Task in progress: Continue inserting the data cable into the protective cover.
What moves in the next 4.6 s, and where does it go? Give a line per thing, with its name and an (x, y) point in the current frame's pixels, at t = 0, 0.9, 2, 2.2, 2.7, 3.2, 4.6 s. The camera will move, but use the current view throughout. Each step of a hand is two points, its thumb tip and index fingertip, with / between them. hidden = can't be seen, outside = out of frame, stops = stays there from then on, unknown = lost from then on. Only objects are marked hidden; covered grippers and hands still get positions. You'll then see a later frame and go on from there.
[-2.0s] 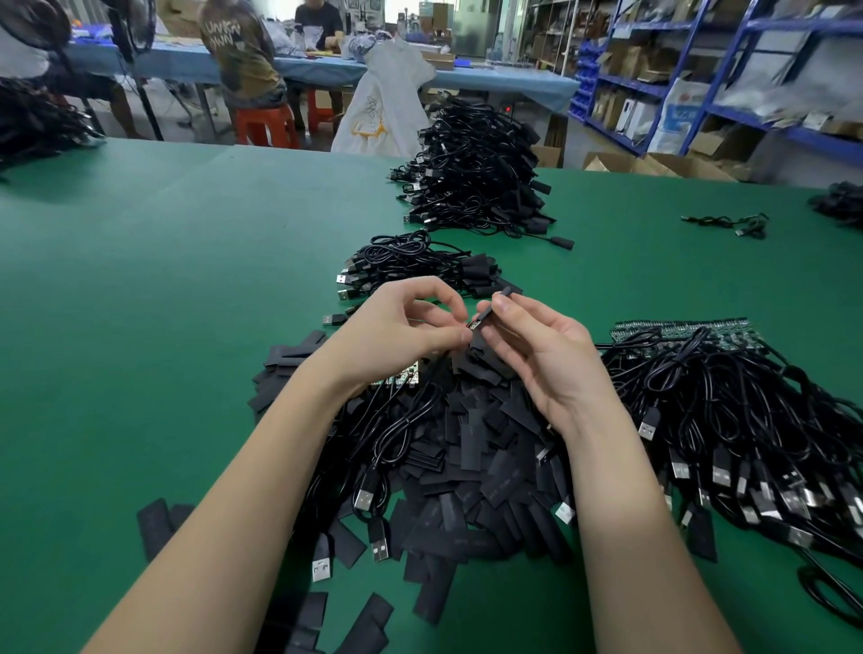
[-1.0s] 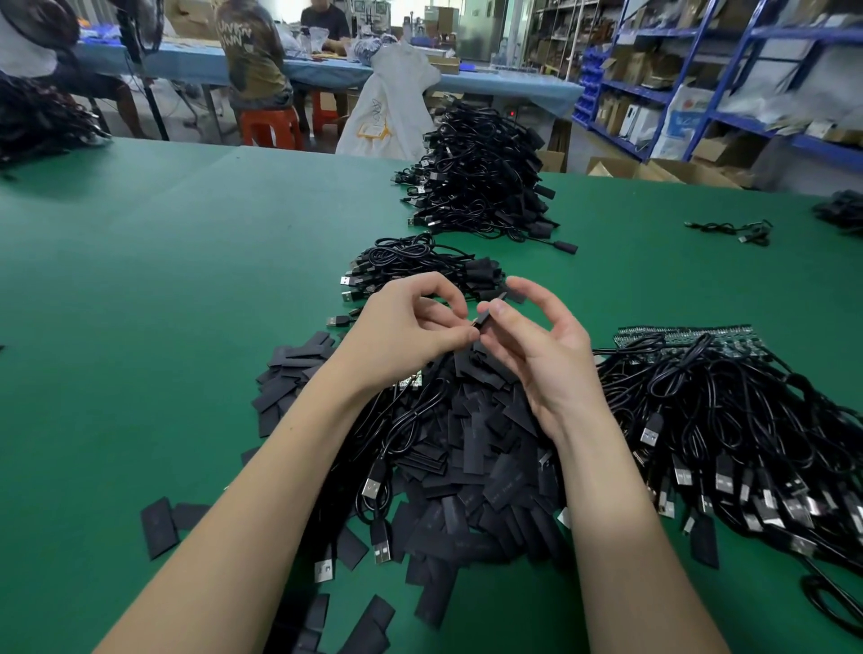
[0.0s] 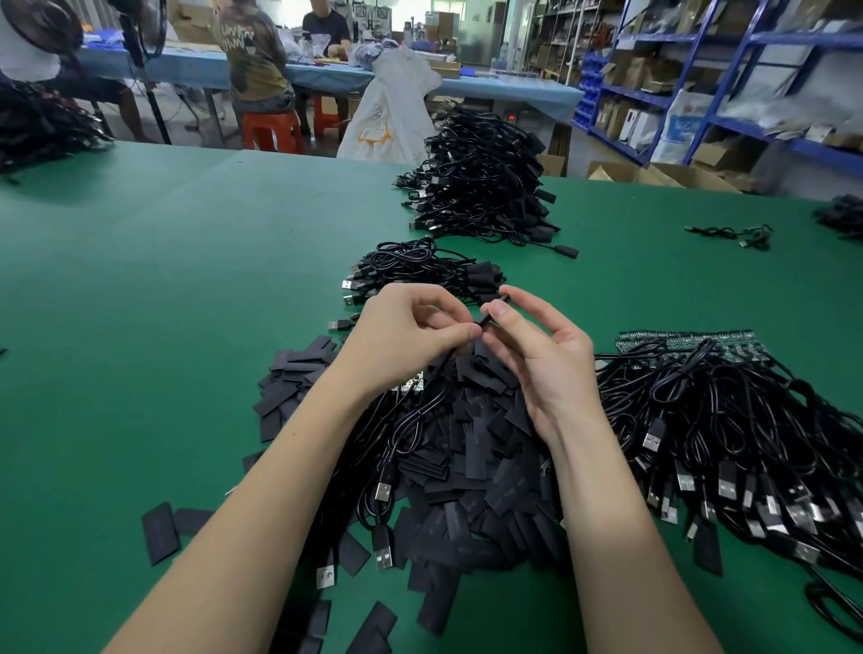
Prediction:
black USB data cable: (407, 432) (409, 430) (419, 269) (419, 285) hidden hidden hidden
left hand: (478, 330)/(469, 329) (479, 330)/(470, 327) (465, 195)/(482, 195) (448, 246)/(462, 244) (438, 295)/(424, 258) (441, 314)/(430, 305) (429, 262)/(420, 337)
right hand: (490, 306)/(497, 290) (496, 300)/(505, 277) (531, 295)/(520, 293) (532, 296)/(518, 294) (524, 301)/(507, 299) (515, 313)/(497, 308) (415, 345)/(420, 344)

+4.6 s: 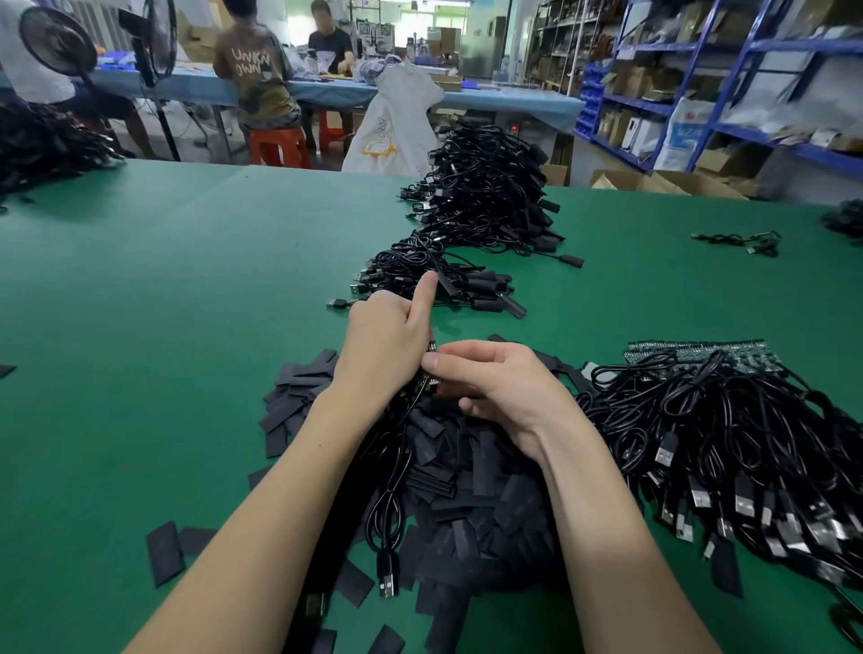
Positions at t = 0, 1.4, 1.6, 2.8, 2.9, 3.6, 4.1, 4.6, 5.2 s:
black USB data cable: (402, 418) (398, 431) (391, 440) (378, 447) stops
black protective sleeve: hidden hidden hidden (450, 403) (450, 404) (504, 324) (509, 318) (503, 323) (512, 321)
bunch of cables on a green circuit board strip: (364, 472) (346, 458) stops
left hand: (433, 274)/(424, 349) (396, 271)/(381, 333) (446, 292)/(438, 317) (449, 347)/(439, 347) (448, 349)/(438, 349) (468, 357)/(469, 356) (478, 357)/(483, 358) (476, 353)/(479, 356) (484, 358)/(473, 342)
right hand: (419, 358)/(425, 357) (458, 354)/(462, 344) (455, 348)/(466, 340) (442, 412)/(442, 396) (442, 413)/(444, 398) (501, 330)/(500, 319) (511, 319)/(505, 311) (507, 327)/(495, 314) (506, 322)/(505, 317)

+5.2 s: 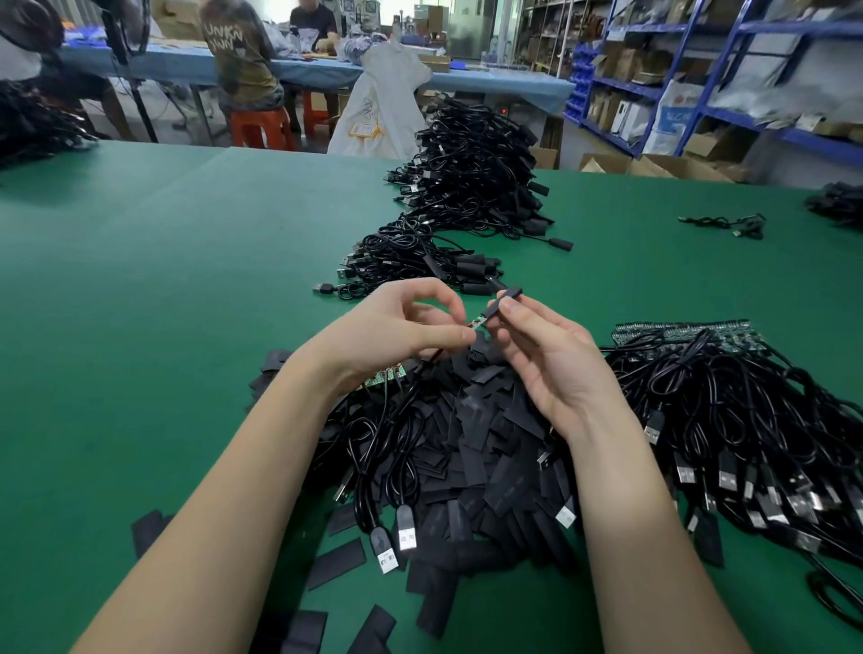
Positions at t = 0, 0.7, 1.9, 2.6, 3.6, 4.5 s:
black USB data cable: (374, 434) (381, 426) (384, 422) (384, 422) (383, 423) (427, 369)
black protective sleeve: (502, 303) (502, 301) (499, 297) (500, 295) (491, 298) (477, 245)
left hand: (474, 341)/(462, 325) (482, 328)/(472, 322) (482, 328)/(471, 312) (483, 323)/(478, 313) (477, 324)/(468, 310) (468, 278)/(457, 270)
right hand: (496, 305)/(494, 299) (501, 303)/(494, 298) (498, 300)/(493, 287) (500, 296)/(493, 287) (494, 290)/(498, 266) (431, 365)/(428, 351)

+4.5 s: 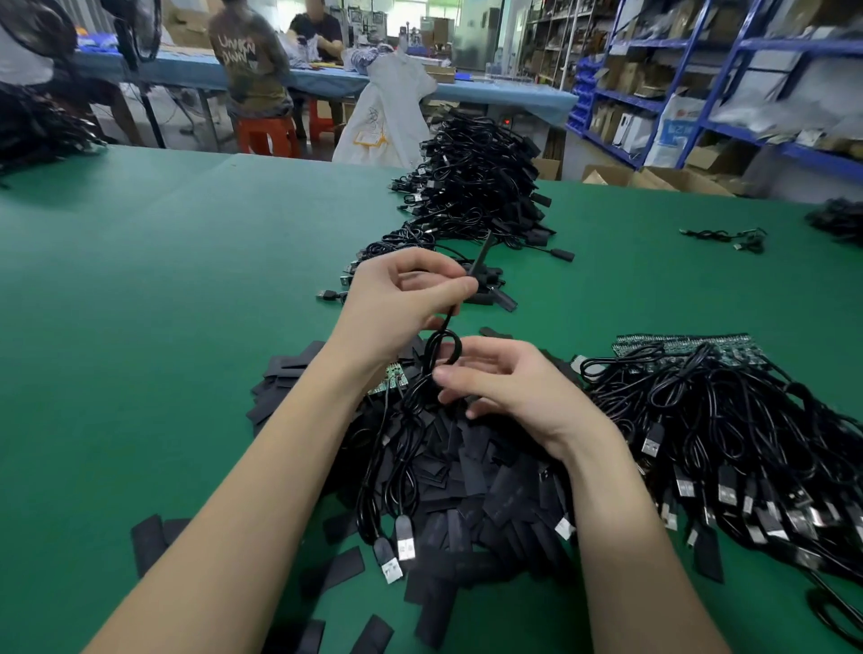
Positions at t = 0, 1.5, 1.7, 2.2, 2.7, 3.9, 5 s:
black USB data cable: (429, 378) (447, 257) hidden hidden hidden hidden hidden
black USB data cable: hidden (401, 478) (401, 478) (401, 478) (398, 483) (407, 440) (399, 433)
bunch of cables on a green circuit board strip: (361, 456) (361, 456) (361, 456) (358, 456) (358, 459) (332, 454) (332, 454)
left hand: (471, 288)/(460, 280) (459, 255)/(454, 237) (429, 284)/(420, 297) (410, 329)/(383, 361) (439, 282)/(411, 352) (453, 319)/(447, 323) (411, 325)/(407, 321)
right hand: (432, 374)/(430, 360) (480, 334)/(468, 337) (479, 328)/(466, 330) (433, 352)/(426, 354) (413, 358)/(421, 353) (468, 311)/(460, 316) (438, 372)/(433, 356)

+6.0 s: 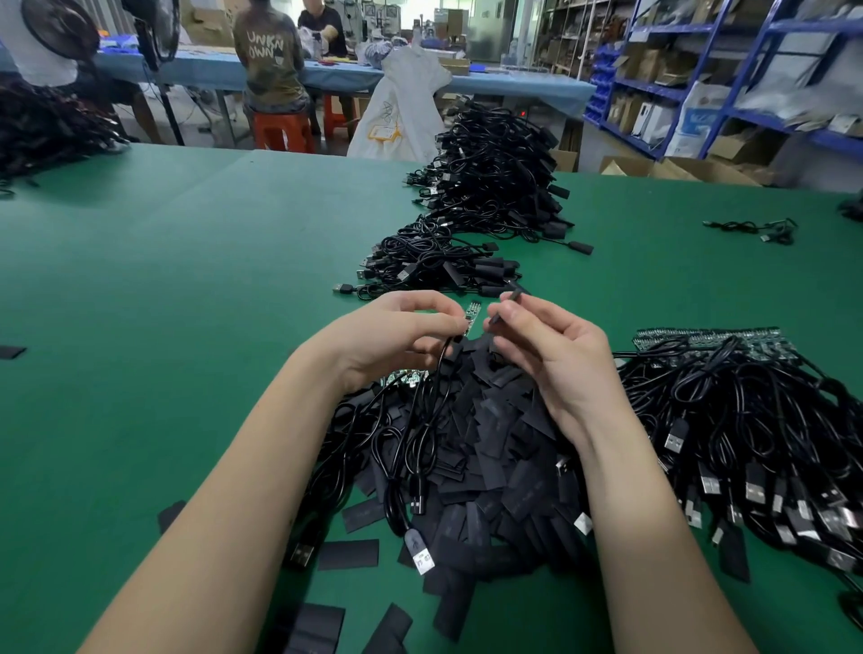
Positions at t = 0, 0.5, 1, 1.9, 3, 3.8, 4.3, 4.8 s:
black USB data cable: (422, 434) (423, 443) (419, 446) (418, 445) (419, 443) (414, 449) (413, 450) (427, 414)
black protective sleeve: (503, 306) (514, 301) (515, 308) (514, 299) (522, 299) (519, 319) (508, 325) (524, 308)
left hand: (470, 332)/(465, 325) (486, 343)/(485, 335) (475, 344)/(488, 339) (477, 338)/(482, 333) (473, 333)/(483, 330) (475, 353)/(480, 349) (472, 345)/(479, 343) (486, 341)/(483, 321)
right hand: (503, 305)/(500, 298) (513, 303)/(508, 295) (521, 306)/(504, 293) (518, 303)/(504, 288) (517, 307)/(510, 290) (516, 334)/(513, 305) (502, 341)/(499, 317) (519, 319)/(515, 301)

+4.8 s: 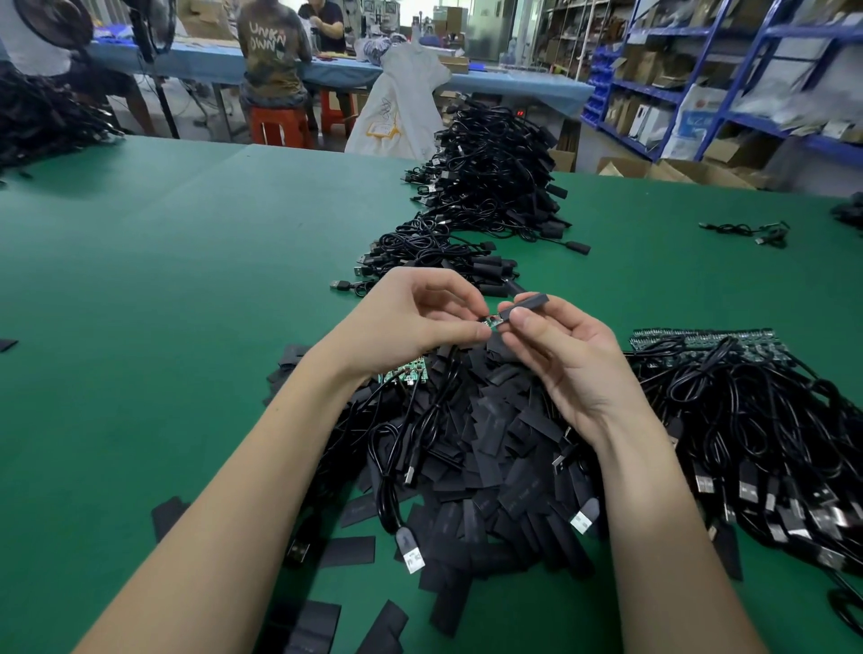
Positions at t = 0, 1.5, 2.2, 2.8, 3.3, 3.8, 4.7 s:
black USB data cable: (425, 411) (426, 401) (430, 397) (430, 394) (429, 396) (428, 398) (456, 263)
black protective sleeve: (523, 306) (520, 304) (507, 291) (507, 292) (507, 297) (495, 316) hidden
left hand: (484, 339)/(482, 319) (497, 325)/(488, 313) (490, 319)/(479, 310) (489, 318)/(482, 310) (486, 319)/(479, 309) (487, 332)/(485, 338) (480, 235)/(467, 210)
right hand: (518, 317)/(514, 300) (514, 311)/(507, 302) (497, 292)/(513, 264) (504, 290)/(518, 263) (505, 292)/(519, 271) (514, 290)/(533, 263) (548, 290)/(534, 292)

